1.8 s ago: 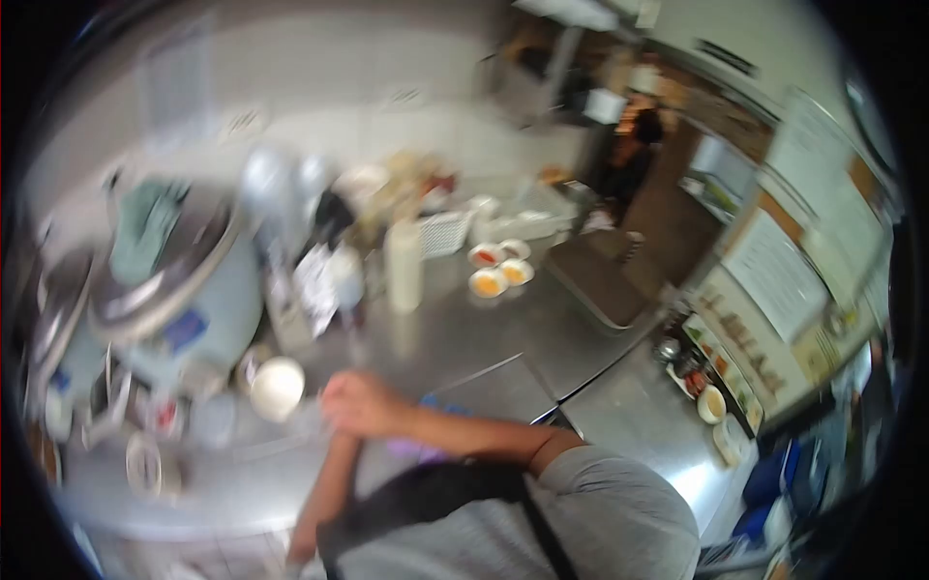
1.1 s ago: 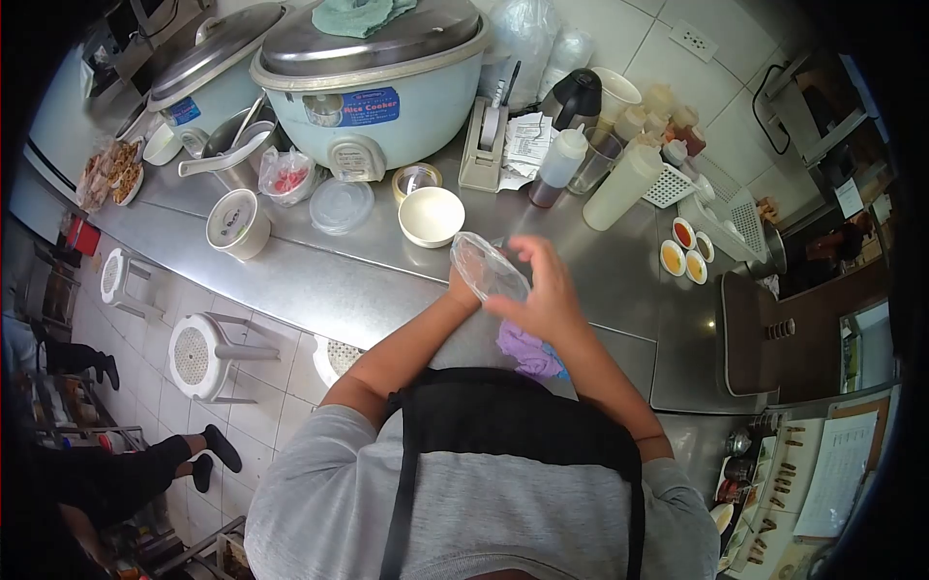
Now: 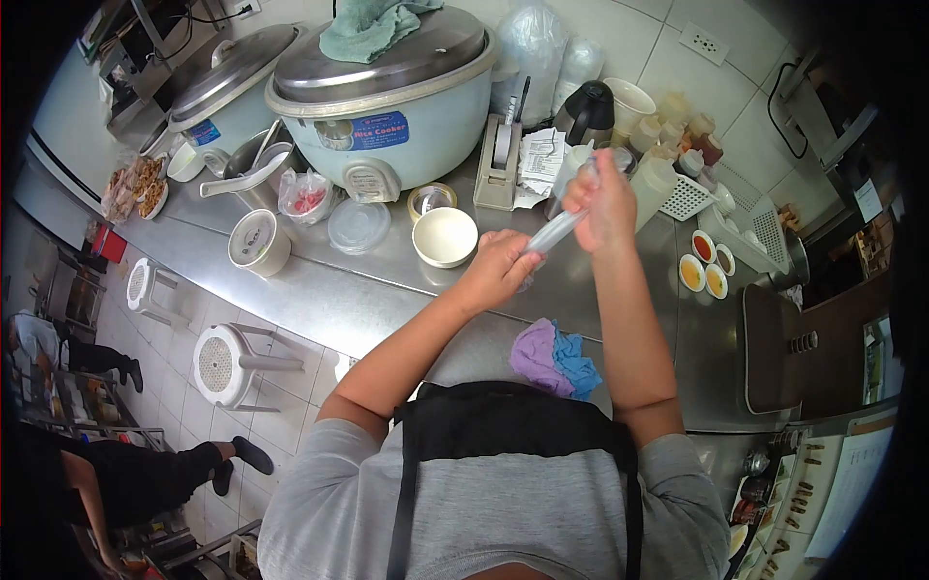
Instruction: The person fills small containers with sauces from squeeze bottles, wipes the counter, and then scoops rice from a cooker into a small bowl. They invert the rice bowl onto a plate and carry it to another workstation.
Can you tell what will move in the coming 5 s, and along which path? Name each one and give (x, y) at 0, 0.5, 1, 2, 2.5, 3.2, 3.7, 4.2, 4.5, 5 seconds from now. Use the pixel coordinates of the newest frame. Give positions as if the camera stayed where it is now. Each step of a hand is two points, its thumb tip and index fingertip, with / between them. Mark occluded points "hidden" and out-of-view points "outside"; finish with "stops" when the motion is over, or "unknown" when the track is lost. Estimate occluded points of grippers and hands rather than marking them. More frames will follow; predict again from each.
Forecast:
small clear plastic bag: (549, 236) (531, 251) (541, 258) (563, 215) (561, 250) (514, 288) (516, 286) (459, 303) (327, 358) (325, 357)
left hand: (538, 260)/(535, 256) (539, 246)/(534, 260) (529, 253)/(522, 259) (570, 205)/(562, 204) (559, 250)/(557, 244) (528, 268)/(521, 268) (516, 275)/(517, 268) (441, 350)/(428, 336) (307, 368)/(320, 351) (324, 374)/(328, 361)
right hand: (607, 149)/(598, 163) (562, 282)/(546, 254) (627, 294)/(633, 278) (588, 189)/(579, 201) (563, 228)/(550, 227) (538, 277)/(535, 272) (528, 256)/(525, 266) (464, 226)/(462, 236) (298, 298)/(306, 295) (298, 284)/(297, 281)

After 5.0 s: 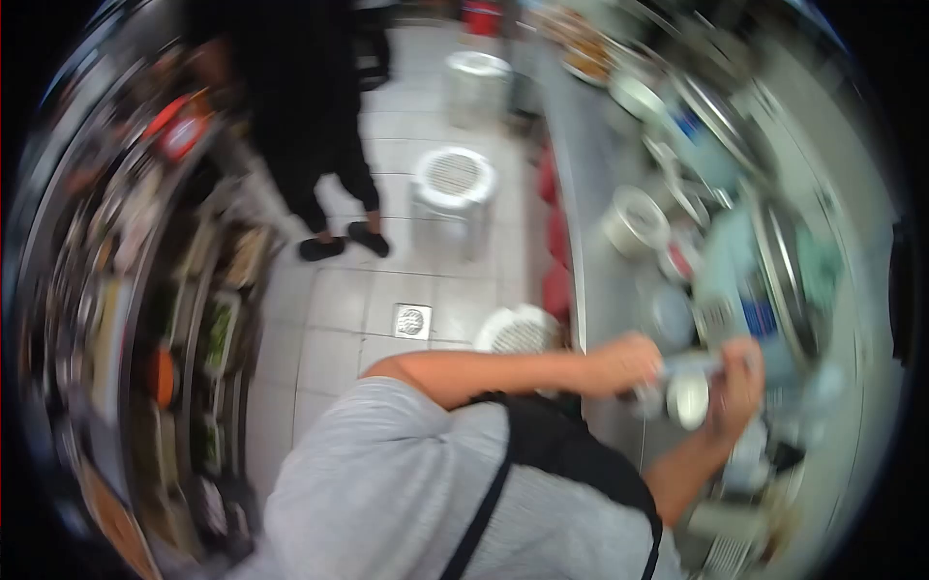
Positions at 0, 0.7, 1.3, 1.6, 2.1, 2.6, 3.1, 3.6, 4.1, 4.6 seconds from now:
small clear plastic bag: (665, 380) (669, 228) (663, 221) stops
empty white paper bowl: (688, 399) (688, 399) (687, 397) (687, 398) (687, 398) (690, 401) (692, 401) (685, 382) (690, 360) (691, 360)
purple cloth: hidden (610, 509) (612, 497) (612, 497) (612, 497) (612, 497) (612, 497) (648, 492) (673, 482) (669, 409)
blue cloth: (615, 534) (615, 534) (615, 534) (615, 534) (615, 534) (615, 534) (615, 534) (641, 525) (664, 511) (671, 449)
clear round plastic lid: (669, 316) (669, 316) (669, 316) (669, 316) (669, 316) (669, 316) (669, 316) (669, 316) (669, 316) (634, 320)
left hand: (647, 381)/(649, 376) (653, 222)/(659, 211) (652, 359)/(668, 341) (653, 358)/(665, 344) (650, 359)/(661, 351) (648, 362)/(660, 354) (669, 412)/(691, 391) (664, 392)/(670, 379) (673, 366)/(682, 350) (621, 339)/(625, 327)
right hand: (728, 354)/(727, 351) (630, 497)/(647, 494) (700, 397)/(710, 398) (707, 400)/(708, 405) (705, 406)/(705, 406) (691, 539)/(685, 543) outside (643, 492)/(664, 493) (667, 482)/(686, 481) (657, 406)/(698, 404)

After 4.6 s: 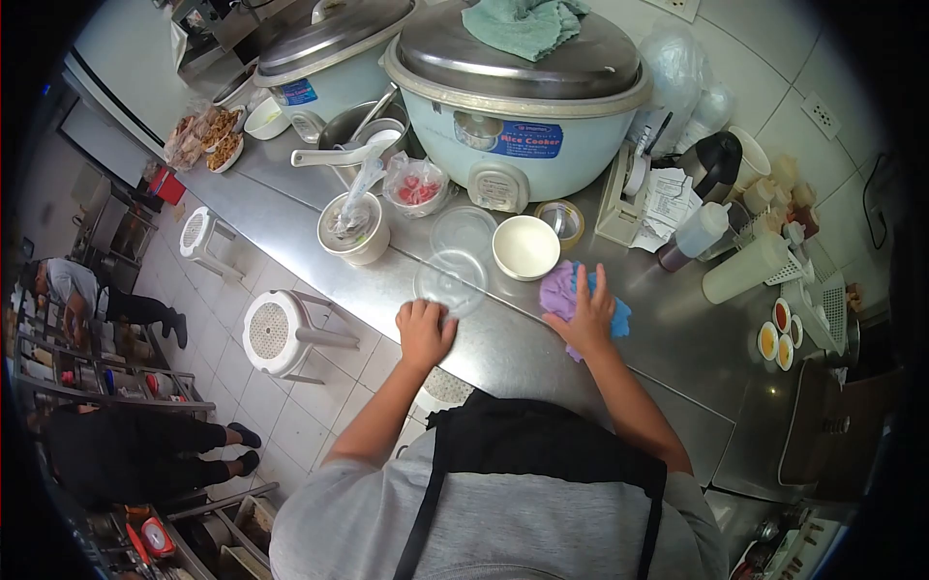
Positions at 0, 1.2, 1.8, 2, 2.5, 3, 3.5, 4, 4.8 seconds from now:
empty white paper bowl: (525, 248) (490, 235) (452, 223) stops
purple cloth: (565, 297) (523, 290) (496, 266) (509, 324) (681, 486) (687, 423) (679, 413) stops
blue cloth: (611, 315) (565, 266) (540, 253) (537, 298) (634, 357) (711, 407) (716, 424) stops
clear round plastic lid: (450, 283) (425, 291) (436, 295) (423, 289) (442, 313) (552, 315) (561, 315) stops
clear round plastic lid: (464, 236) (424, 292) (436, 296) (423, 292) (441, 314) (550, 318) (556, 318) stops
squeeze bottle of dark sauce: (694, 236) (694, 236) (694, 236) (694, 236) (694, 236) (694, 236) (694, 236) (711, 248) (750, 233)
tall pale squeeze bottle: (745, 268) (745, 268) (745, 268) (745, 268) (745, 268) (745, 268) (755, 267) (758, 239) (775, 283)
left hand: (453, 322)/(443, 313) (440, 278)/(419, 251) (442, 271)/(414, 246) (399, 240)/(386, 234) (438, 277)/(430, 267) (536, 289)/(524, 281) (692, 263)/(679, 215) (726, 268)/(714, 231) (748, 258)/(736, 228)
right hand: (551, 314)/(579, 267) (503, 273)/(511, 257) (486, 280)/(491, 238) (519, 347)/(516, 315) (674, 501)/(690, 494) (702, 412)/(734, 387) (742, 277)/(779, 274) (747, 250)/(781, 243) (761, 290)/(792, 288)

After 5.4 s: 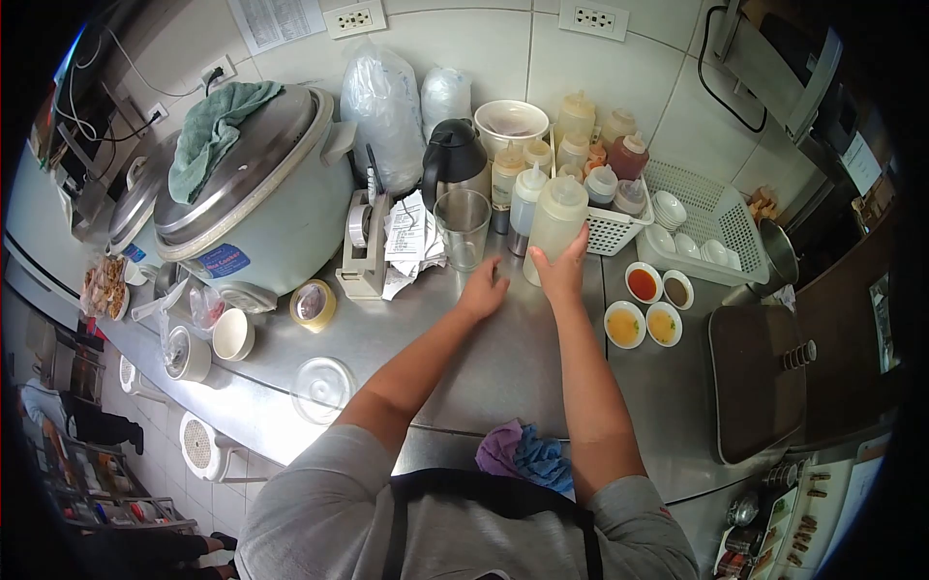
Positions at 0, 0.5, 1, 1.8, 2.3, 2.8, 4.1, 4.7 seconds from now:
purple cloth: (499, 448) (507, 458) (508, 459) (505, 411) (470, 383) (451, 401) (392, 346) (376, 342)
blue cloth: (544, 460) (540, 462) (536, 447) (567, 462) stops
clear round plastic lid: (322, 390) (322, 390) (322, 390) (322, 390) (322, 390) (322, 390) (302, 396) (231, 411)
left hand: (504, 281)/(497, 259) (457, 371)/(452, 348) (504, 436)/(503, 429) (445, 413)/(442, 400) (389, 387)/(379, 378) (401, 377)/(396, 372) (316, 428)/(307, 423) (236, 439)/(227, 438)
right hand: (533, 251)/(586, 223) (520, 459)/(518, 420) (543, 480)/(549, 467) (577, 410)/(586, 406) (557, 397)/(566, 386) (519, 379)/(518, 366) (369, 373)/(362, 354) (357, 351)/(360, 330)

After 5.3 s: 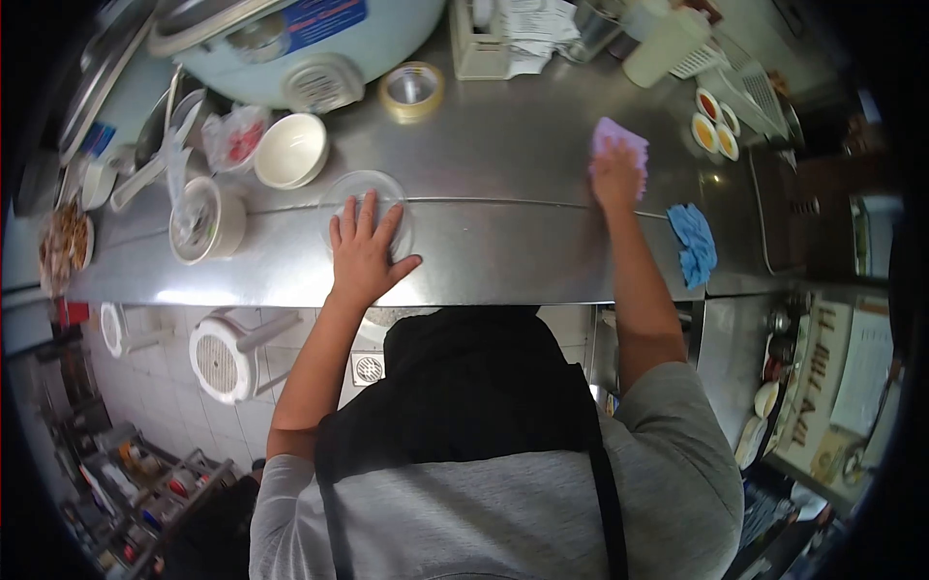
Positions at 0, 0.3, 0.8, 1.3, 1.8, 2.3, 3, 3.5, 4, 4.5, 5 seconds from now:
purple cloth: (620, 155) (528, 251) (708, 168) (633, 304) (728, 324) (728, 324) (728, 324) (728, 324) (731, 327) (730, 267) (683, 159)
blue cloth: (692, 244) (692, 244) (692, 244) (692, 244) (717, 256) (768, 217) (758, 194) (674, 237) (700, 242) (663, 200) (618, 136)
clear round plastic lid: (401, 215) (446, 195) stops
clear round plastic lid: (363, 207) (437, 172) (501, 131) stops
left hand: (413, 260)/(399, 208) (462, 214)/(469, 179) (527, 168)/(529, 139) (692, 216)/(701, 198) (725, 235)/(725, 226) (770, 198)/(769, 190) (740, 160)/(739, 143) (639, 217)/(636, 205) (710, 254)/(704, 247) (669, 230)/(677, 200) (625, 159)/(628, 129)
right hand: (595, 158)/(604, 139) (532, 286)/(522, 265) (711, 180)/(715, 166) (662, 315)/(654, 310) (759, 255)/(759, 232) (783, 228)/(778, 216) (809, 201)/(806, 196) (725, 263)/(724, 254) (750, 312)/(753, 298) (739, 282)/(743, 269) (679, 174)/(679, 162)

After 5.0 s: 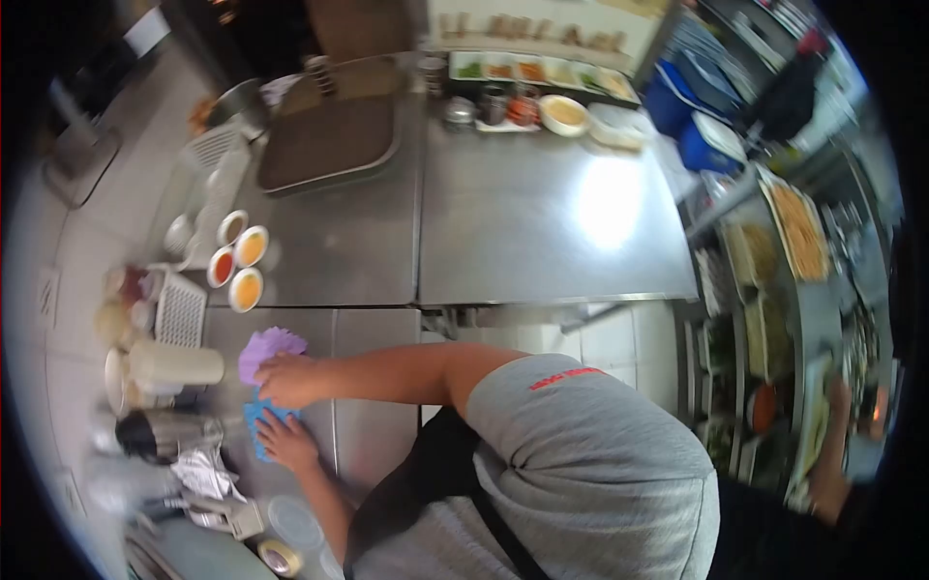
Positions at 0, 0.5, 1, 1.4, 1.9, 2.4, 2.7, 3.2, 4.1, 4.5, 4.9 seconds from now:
blue cloth: (270, 428) (258, 413) (433, 367) (645, 337) (625, 249) (584, 171) (415, 198) (405, 239) (466, 185) stops
left hand: (288, 417)/(262, 412) (276, 402)/(251, 399) (444, 376)/(431, 361) (638, 371)/(643, 349) (457, 286)/(444, 270) (446, 277)/(419, 259) (448, 268)/(418, 249) (431, 264)/(407, 244) unknown
right hand: (279, 399)/(269, 394) (530, 362)/(524, 357) (603, 370)/(592, 367) (653, 320)/(630, 318) (616, 273)/(620, 245) (569, 181)/(569, 165) (417, 226)/(401, 213) (410, 264)/(395, 254) (462, 199)/(455, 186) stops

